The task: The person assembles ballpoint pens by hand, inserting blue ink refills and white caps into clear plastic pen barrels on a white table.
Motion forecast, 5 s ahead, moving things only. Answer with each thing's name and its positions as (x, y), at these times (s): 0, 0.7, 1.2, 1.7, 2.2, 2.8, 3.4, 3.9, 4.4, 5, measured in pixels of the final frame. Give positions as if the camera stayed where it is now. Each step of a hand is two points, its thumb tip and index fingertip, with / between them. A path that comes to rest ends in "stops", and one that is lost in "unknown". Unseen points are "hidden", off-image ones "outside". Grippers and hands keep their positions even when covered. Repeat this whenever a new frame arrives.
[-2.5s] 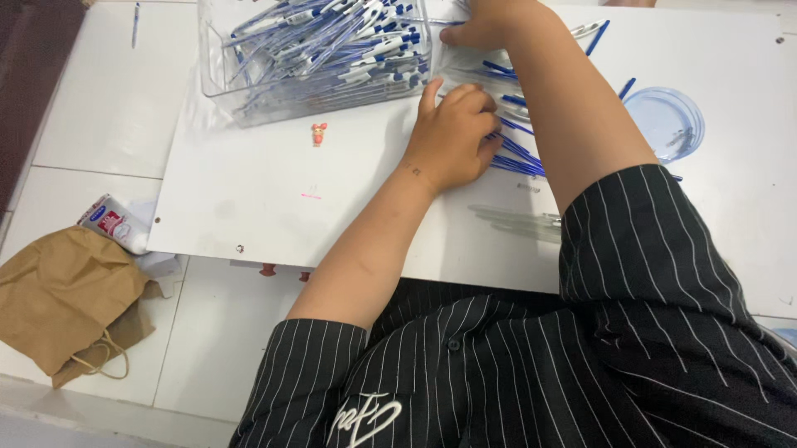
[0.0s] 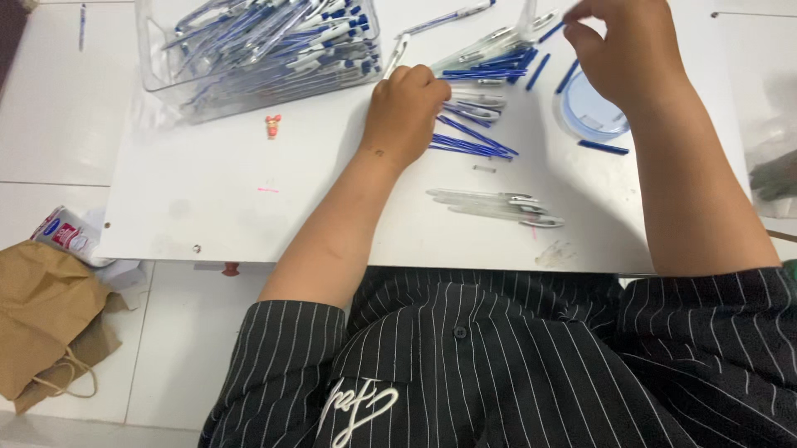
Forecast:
assembled blue and white pen: (448, 19) outside outside hidden hidden hidden hidden hidden hidden hidden
clear pen barrel with white clip: (471, 100) (471, 100) (471, 100) (471, 100) (473, 73) (462, 62) (449, 65) (510, 103) (504, 101) (480, 67)
small metal spring: hidden hidden hidden hidden hidden hidden (594, 67) (568, 80) (541, 75) hidden
left hand: (422, 102)/(440, 102) (412, 109)/(433, 105) (416, 103)/(428, 107) (416, 98)/(440, 93) (448, 85)/(456, 79) (444, 80)/(452, 65) (452, 65)/(461, 64) (501, 118)/(513, 115) (495, 114)/(509, 108) (456, 88)/(461, 81)
right hand: (569, 20)/(566, 15) (457, 32)/(442, 31) (313, 8)/outside outside (577, 43)/(578, 36) (618, 77)/(613, 72) (599, 75)/(598, 75) (589, 65)/(604, 59) (545, 83)/(547, 69) (524, 121)/(532, 127)

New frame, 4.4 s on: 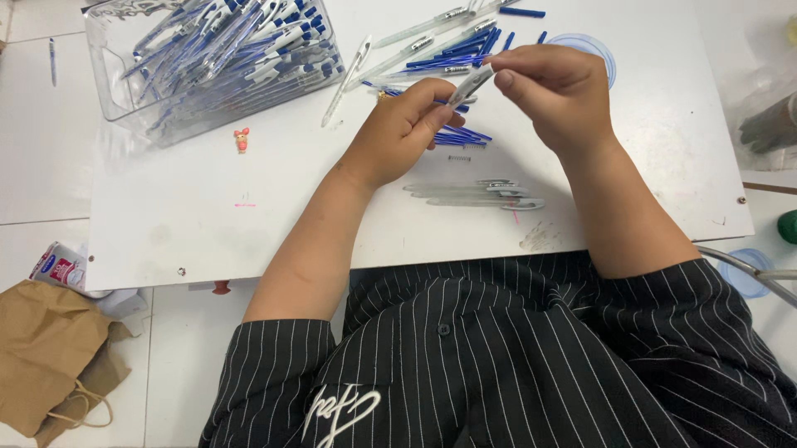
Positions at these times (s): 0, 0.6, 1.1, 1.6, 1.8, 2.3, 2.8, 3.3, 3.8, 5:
clear pen barrel with white clip: (458, 97) (433, 64) (416, 62) (421, 68) (427, 85) (404, 47) (392, 37) (402, 42) (429, 65) (450, 94)
thin blue ink refill: hidden (449, 120) (495, 58) (487, 65) (483, 78) hidden hidden hidden hidden hidden
dark blue pen plunger: (444, 104) (444, 104) (444, 104) (444, 104) (444, 104) (444, 104) (444, 104) (453, 112) (494, 61) (486, 85)
left hand: (448, 111)/(462, 103) (410, 88)/(414, 81) (386, 81)/(404, 72) (386, 89)/(406, 79) (389, 97)/(416, 91) (394, 69)/(397, 59) (384, 59)/(394, 49) (393, 65)/(404, 56) (412, 83)/(426, 82) (429, 103)/(438, 102)
right hand: (495, 75)/(496, 61) (486, 115)/(496, 119) (556, 61)/(538, 58) (549, 62)/(534, 62) (535, 63)/(517, 70) (533, 55)/(534, 25) (467, 101)/(460, 98) (470, 110)/(469, 110) (519, 71)/(514, 58) (509, 73)/(500, 78)

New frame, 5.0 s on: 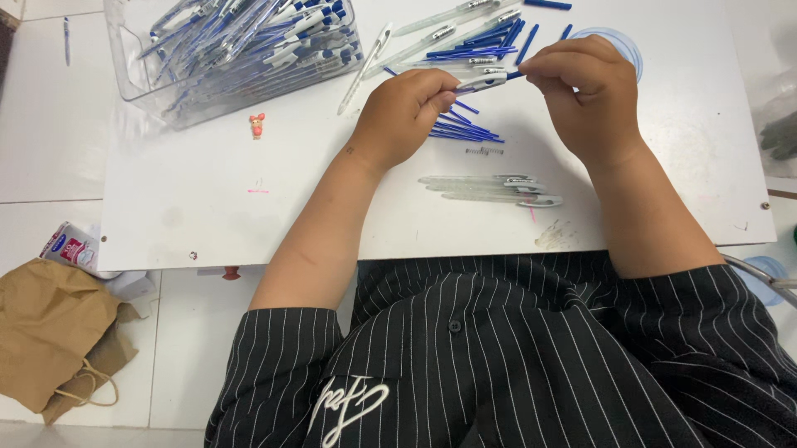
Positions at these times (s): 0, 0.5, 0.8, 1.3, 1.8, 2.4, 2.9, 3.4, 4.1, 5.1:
clear pen barrel with white clip: (471, 86) (475, 93) (479, 97) (480, 102) (474, 91) (478, 99) (480, 101) (478, 92) hidden hidden
left hand: (449, 94)/(458, 93) (458, 100)/(460, 104) (458, 104)/(462, 105) (460, 108)/(464, 110) (452, 98)/(456, 101) (458, 106)/(462, 110) (462, 108)/(465, 111) (458, 103)/(462, 105) (393, 55)/(413, 42) (413, 54)/(411, 71)
right hand: (534, 65)/(524, 70) (518, 83)/(522, 79) (522, 70)/(524, 100) (519, 59)/(531, 125) (519, 80)/(519, 93) (521, 76)/(522, 122) (518, 69)/(520, 132) (534, 50)/(521, 101) (585, 31)/(582, 39) (555, 61)/(550, 67)

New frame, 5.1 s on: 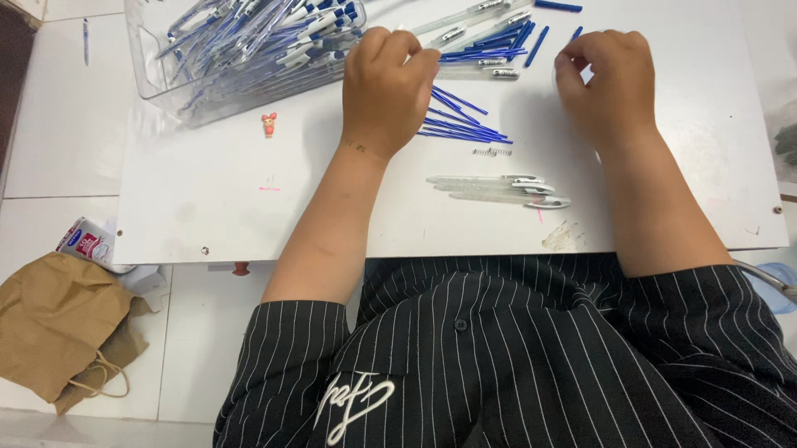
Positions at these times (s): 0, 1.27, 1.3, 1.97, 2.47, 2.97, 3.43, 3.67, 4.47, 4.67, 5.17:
clear pen barrel with white clip: (482, 72) (482, 72) (482, 72) (482, 72) (482, 72) (482, 72) (474, 105) (476, 108) (460, 33) (462, 43) (468, 54)
left hand: (426, 55)/(423, 72) (415, 79)/(413, 90) (414, 77)/(413, 91) (408, 85)/(417, 87) (440, 84)/(445, 81) (448, 85)/(454, 66) (455, 95)/(450, 89) (454, 100)/(463, 96) (424, 54)/(430, 51) (428, 58)/(432, 59) (437, 68)/(442, 64)
right hand: (568, 62)/(563, 69) (351, 8)/(312, 18) (351, 8)/(312, 18) (264, 20)/(291, 27) (590, 18)/(587, 17) (665, 36)/(664, 28) (638, 40)/(635, 37) (603, 45)/(600, 40) (647, 54)/(649, 52) (636, 75)/(637, 68) (638, 44)/(641, 45)

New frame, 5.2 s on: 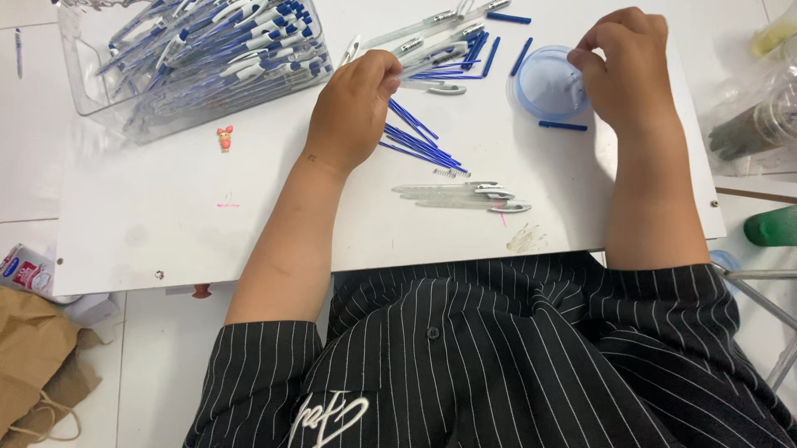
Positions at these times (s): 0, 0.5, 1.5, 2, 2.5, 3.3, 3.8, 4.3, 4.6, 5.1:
clear pen barrel with white clip: (417, 67) (429, 71) (429, 73) (431, 82) (439, 87) (411, 58) (406, 60) (413, 63) (417, 63) (415, 70)
thin blue ink refill: hidden hidden hidden hidden (443, 64) (443, 64) (475, 45) (487, 34) (437, 51) hidden
small metal spring: hidden hidden hidden (534, 66) (486, 78) hidden hidden hidden hidden hidden
left hand: (390, 80)/(395, 76) (395, 86)/(401, 85) (401, 93)/(405, 92) (402, 95)/(406, 92) (407, 97)/(413, 97) (388, 80)/(393, 79) (380, 77)/(383, 76) (380, 81)/(385, 80) (383, 83)/(389, 82) (385, 85)/(388, 85)
right hand: (577, 56)/(580, 57) (573, 77)/(571, 74) (575, 55)/(572, 56) (542, 61)/(539, 62) (499, 80)/(495, 84) (470, 43)/(466, 32) (514, 33)/(508, 32) (537, 18)/(526, 22) (484, 37)/(466, 20) (492, 70)/(477, 71)

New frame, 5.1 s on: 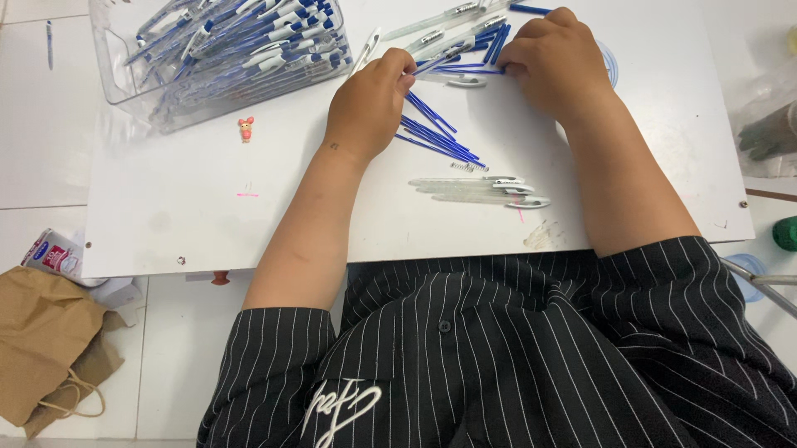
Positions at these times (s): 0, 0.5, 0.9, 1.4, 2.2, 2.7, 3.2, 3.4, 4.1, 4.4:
clear pen barrel with white clip: (435, 62) (452, 66) (453, 64) (454, 60) (457, 67) (441, 53) (270, 26) hidden hidden hidden
clear pen barrel with white clip: (452, 82) (452, 82) (452, 82) (452, 82) (452, 82) (452, 82) (452, 82) (452, 82) (453, 91) (455, 107)
dark blue pen plunger: (511, 59) (535, 33) (521, 25) (499, 43) (499, 48) hidden hidden hidden hidden hidden
left hand: (404, 77)/(407, 77) (418, 86)/(424, 87) (421, 86)/(426, 85) (421, 85)/(422, 78) (424, 89)/(426, 85) (409, 69)/(413, 63) (235, 58)/(244, 24) (233, 45)/(236, 5) (430, 94)/(436, 84) (435, 100)/(435, 101)
right hand: (513, 64)/(498, 64) (545, 22)/(536, 2) (534, 22)/(535, 9) (499, 44)/(497, 33) (506, 47)/(503, 38) (515, 34)/(512, 13) (565, 18)/(546, 17) (579, 14)/(564, 7) (569, 23)/(567, 27) (604, 20)/(601, 20)

